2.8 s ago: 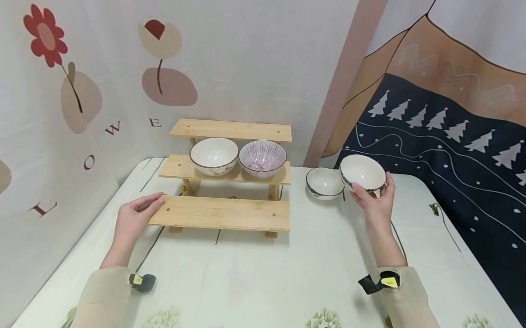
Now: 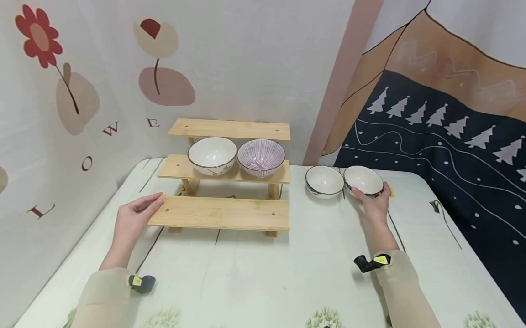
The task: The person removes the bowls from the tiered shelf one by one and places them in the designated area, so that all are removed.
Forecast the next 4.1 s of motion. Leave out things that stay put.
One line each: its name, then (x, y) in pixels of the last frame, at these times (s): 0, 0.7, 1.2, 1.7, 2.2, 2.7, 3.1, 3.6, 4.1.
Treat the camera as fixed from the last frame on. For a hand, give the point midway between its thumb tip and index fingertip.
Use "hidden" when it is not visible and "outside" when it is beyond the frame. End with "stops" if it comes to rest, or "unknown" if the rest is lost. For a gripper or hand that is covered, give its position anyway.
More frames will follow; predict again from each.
right hand: (366, 185) (371, 189) (374, 188) (372, 186) (360, 181) (342, 178) (326, 174) (306, 168) (290, 164)

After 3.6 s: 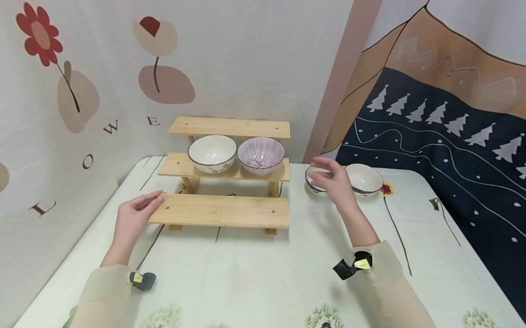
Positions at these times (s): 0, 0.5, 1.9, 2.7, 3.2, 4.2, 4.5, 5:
right hand: (305, 166) (290, 163) (270, 157) (267, 156) (266, 155) (269, 152) (271, 152) (278, 152)

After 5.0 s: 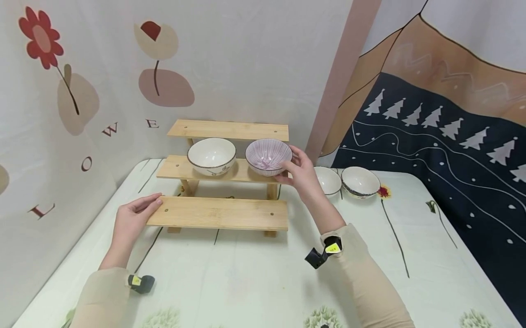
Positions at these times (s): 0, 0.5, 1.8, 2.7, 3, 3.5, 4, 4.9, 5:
purple striped bowl: (269, 157) (276, 157) (296, 161) (309, 172) (312, 178) (316, 188) (316, 201) (321, 212) (321, 212)
right hand: (277, 154) (285, 155) (306, 159) (320, 168) (323, 175) (327, 187) (326, 199) (331, 209) (331, 210)

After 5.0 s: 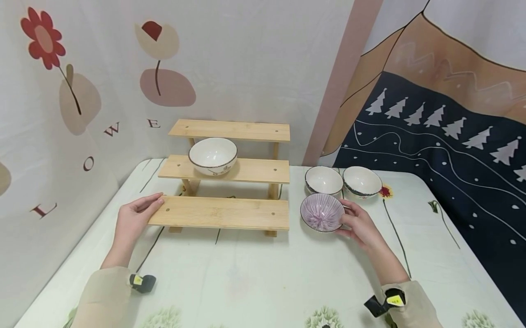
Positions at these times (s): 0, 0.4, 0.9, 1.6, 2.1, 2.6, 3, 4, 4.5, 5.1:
right hand: (333, 210) (333, 212) (334, 211) (337, 207) (341, 203) (344, 197) (345, 191) (328, 180) (318, 176) (306, 169)

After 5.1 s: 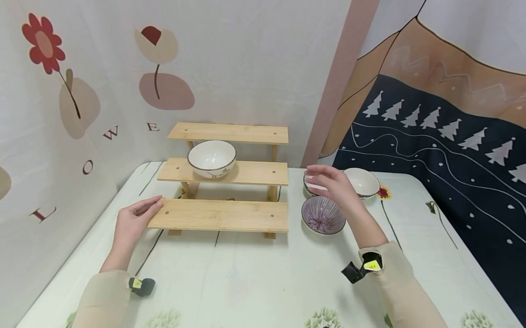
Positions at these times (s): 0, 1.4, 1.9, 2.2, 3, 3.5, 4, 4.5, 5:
right hand: (304, 171) (265, 161) (245, 159) (237, 159) (222, 155) (220, 155) (219, 154) (223, 154) (229, 156)

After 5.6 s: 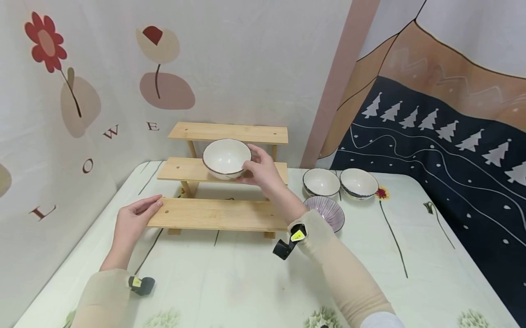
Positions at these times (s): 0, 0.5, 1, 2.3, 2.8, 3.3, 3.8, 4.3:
cream floral bowl with brown rim: (227, 159) (236, 159) (245, 159) (266, 164) (276, 166) (285, 168) (296, 168) (312, 172)
right hand: (237, 155) (247, 156) (255, 156) (278, 161) (287, 162) (296, 165) (308, 166) (323, 168)

